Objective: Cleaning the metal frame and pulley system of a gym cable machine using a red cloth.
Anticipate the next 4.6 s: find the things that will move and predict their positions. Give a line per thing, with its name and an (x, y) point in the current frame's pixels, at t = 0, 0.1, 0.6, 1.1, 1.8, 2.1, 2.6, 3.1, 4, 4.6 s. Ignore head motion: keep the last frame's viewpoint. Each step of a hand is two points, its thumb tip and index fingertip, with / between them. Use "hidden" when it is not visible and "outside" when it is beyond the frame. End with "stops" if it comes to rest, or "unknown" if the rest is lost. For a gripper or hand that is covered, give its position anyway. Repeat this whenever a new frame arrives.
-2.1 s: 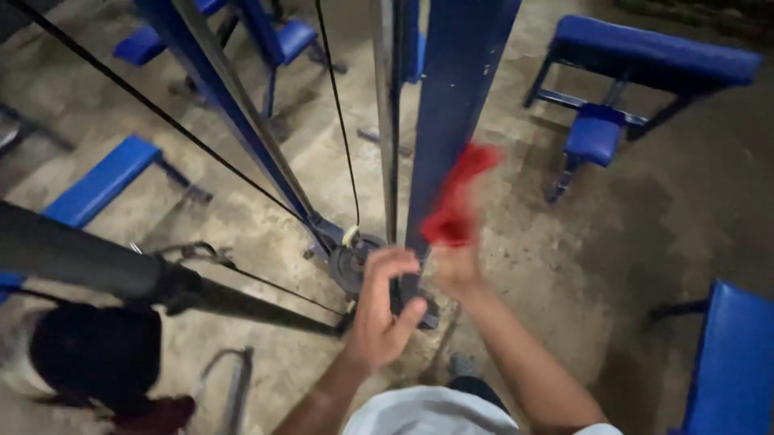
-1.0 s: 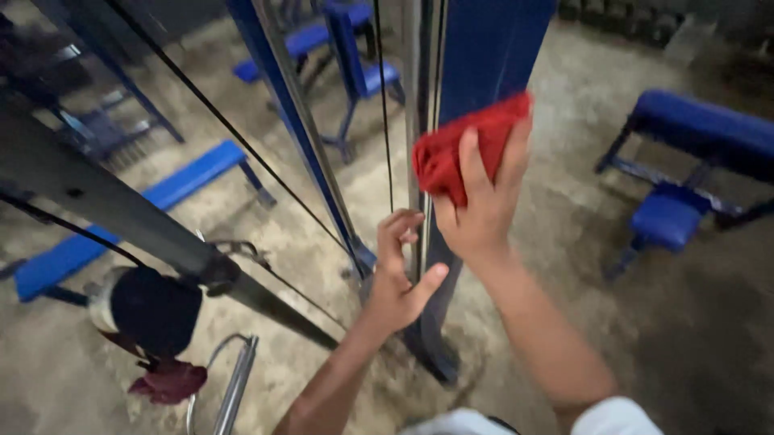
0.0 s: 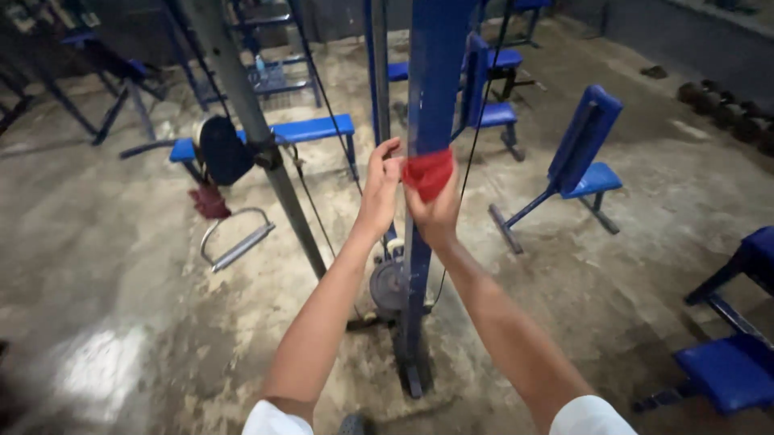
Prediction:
red cloth: (428, 173) (427, 191) (420, 182) (407, 171) (372, 155) (375, 188) (386, 245) (407, 212) (439, 176) (450, 199)
left hand: (392, 161)/(395, 137) (402, 163)/(399, 140) (390, 202)/(380, 182) (389, 217)/(402, 202) (387, 176)/(347, 130) (389, 194)/(353, 157) (400, 255)/(374, 220) (420, 224)/(386, 189) (429, 189)/(428, 168) (437, 167)/(419, 130)
right hand: (404, 181)/(431, 148) (405, 195)/(430, 161) (397, 192)/(444, 154) (396, 197)/(434, 142) (350, 213)/(393, 173) (361, 219)/(407, 184) (383, 248)/(423, 219) (395, 252)/(411, 231) (459, 166)/(454, 145) (467, 164)/(437, 155)

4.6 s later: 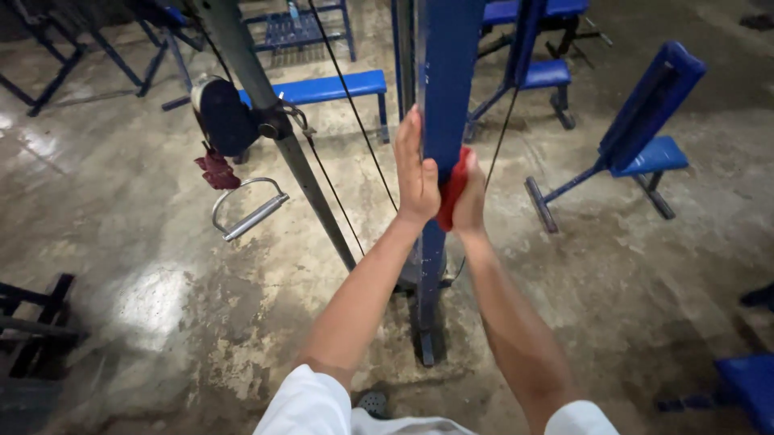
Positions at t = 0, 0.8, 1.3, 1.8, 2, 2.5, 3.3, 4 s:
red cloth: (453, 190) (438, 224) (439, 221) (447, 215) (432, 228) (402, 280) (397, 212) (408, 223)
left hand: (430, 161)/(415, 114) (430, 159)/(413, 117) (430, 157)/(414, 108) (431, 167)/(416, 115) (408, 181)/(400, 138) (401, 272)/(408, 264) (387, 190)/(382, 176) (417, 219)/(380, 202)
right hand: (476, 152)/(444, 139) (430, 220)/(448, 192) (418, 219)/(455, 200) (418, 203)/(450, 191) (406, 219)/(444, 207) (412, 272)/(408, 263) (440, 281)/(445, 262) (434, 272)/(436, 250)

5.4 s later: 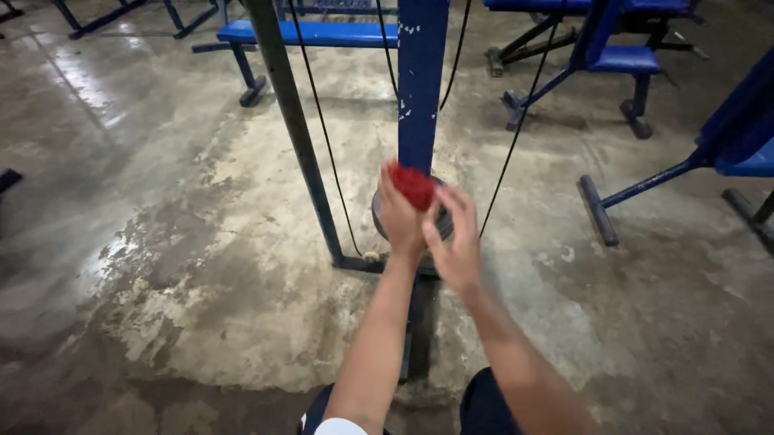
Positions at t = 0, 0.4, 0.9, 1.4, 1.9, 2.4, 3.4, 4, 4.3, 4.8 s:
red cloth: (412, 186) (414, 138) (406, 219) (410, 199) (413, 246) (420, 268) (426, 277) (432, 286) (429, 282) (423, 294)
left hand: (439, 192)/(384, 163) (438, 145)/(382, 103) (426, 223)/(386, 201) (431, 199)/(379, 176) (434, 244)/(399, 226) (438, 267)/(403, 253) (444, 272)/(413, 264) (449, 294)/(418, 269) (448, 282)/(420, 263) (440, 294)/(412, 279)
right hand: (428, 222)/(440, 191) (418, 281)/(428, 255) (430, 305)/(439, 282) (431, 310)/(439, 286) (440, 318)/(446, 301) (458, 269)/(463, 254) (459, 275)/(461, 261) (454, 279)/(454, 264) stops

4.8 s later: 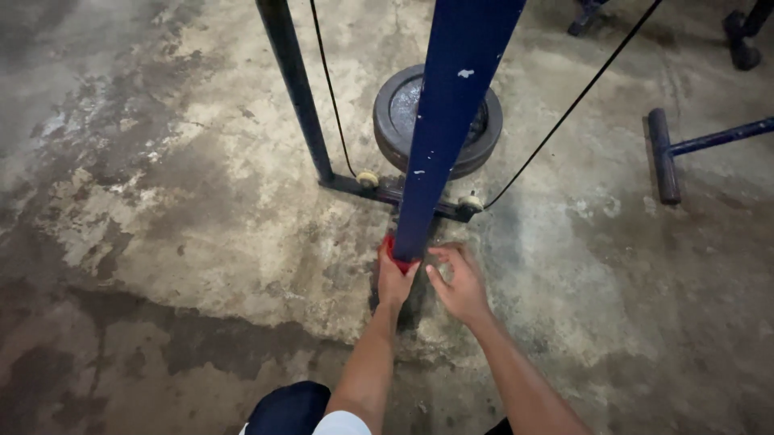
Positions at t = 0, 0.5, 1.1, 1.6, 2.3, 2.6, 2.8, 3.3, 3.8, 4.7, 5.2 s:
red cloth: (397, 257) (393, 277) (400, 265) (414, 273) (402, 258) (420, 281) (422, 264) (417, 263) (420, 261) (419, 260) (409, 259)
left hand: (418, 262)/(387, 237) (396, 268)/(392, 257) (384, 256)/(365, 239) (414, 269)/(397, 239) (431, 281)/(416, 248) (430, 277)/(403, 241) (431, 278)/(405, 240) (424, 258)/(391, 231) (426, 264)/(398, 233) (421, 266)/(399, 234) (423, 264)/(405, 254)
right hand: (430, 266)/(433, 248) (418, 266)/(422, 251) (407, 273)/(404, 256) (401, 285)/(401, 272) (401, 280)/(403, 269) (418, 277)/(413, 282) (412, 274)/(417, 266) (417, 264)/(414, 261) (417, 274)/(418, 264) (408, 283)/(405, 268) (403, 276)/(403, 261)

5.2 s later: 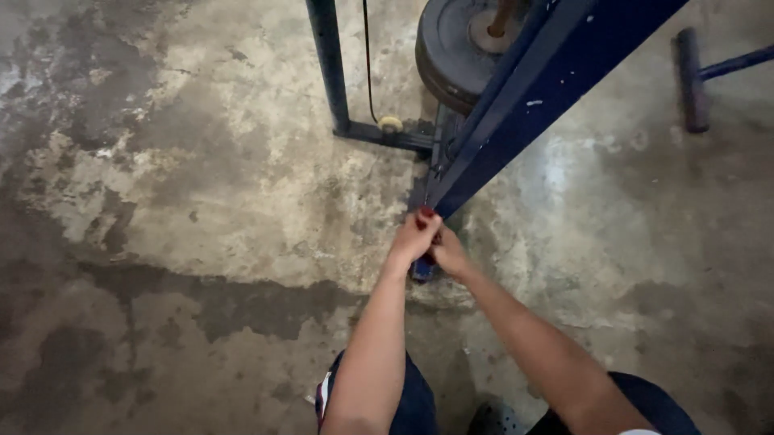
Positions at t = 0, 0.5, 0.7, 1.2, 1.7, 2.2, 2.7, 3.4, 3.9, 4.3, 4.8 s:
red cloth: (427, 220) (476, 142) (500, 105) (444, 176) (450, 178) (439, 184) (429, 205) (436, 211) (521, 192) (569, 203) outside
left hand: (443, 225)/(421, 215) (476, 167)/(450, 118) (468, 108)/(493, 74) (447, 191)/(438, 181) (445, 197)/(442, 182) (434, 195)/(429, 183) (426, 212)/(425, 205) (435, 221)/(424, 213) (529, 206)/(488, 191) (756, 201)/(747, 177) unknown
right hand: (420, 239)/(419, 222) (526, 189)/(584, 147) (544, 152)/(565, 111) (534, 135)/(552, 102) (529, 147)/(551, 111) (529, 142)/(561, 108) (534, 150)/(556, 114) (573, 154)/(606, 104) (543, 201)/(573, 161) (589, 206)/(587, 189) outside

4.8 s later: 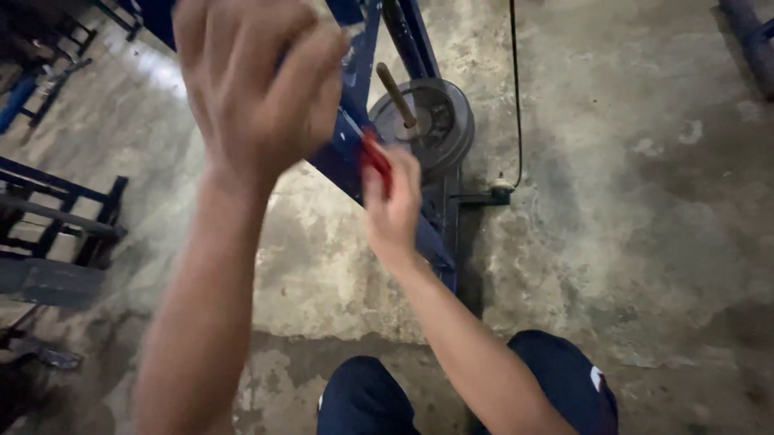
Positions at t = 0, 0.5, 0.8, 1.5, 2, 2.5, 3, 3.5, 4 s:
red cloth: (376, 161) (434, 202) (413, 155) (437, 196) (453, 209) (468, 222) (482, 234) (478, 213) (472, 187)
left hand: (331, 37)/(324, 42) outside outside (424, 83)/(418, 93) (469, 195)/(462, 194) (469, 198)/(463, 196) (469, 201)/(459, 201) (466, 205)/(460, 205) (451, 215)/(449, 211)
right hand: (370, 168)/(375, 147) (433, 204)/(433, 195) (418, 168)/(416, 154) (440, 200)/(442, 192) (464, 232)/(467, 227) (454, 225)/(468, 218) (459, 235)/(467, 231) (456, 227)/(464, 220) (480, 207)/(484, 193)

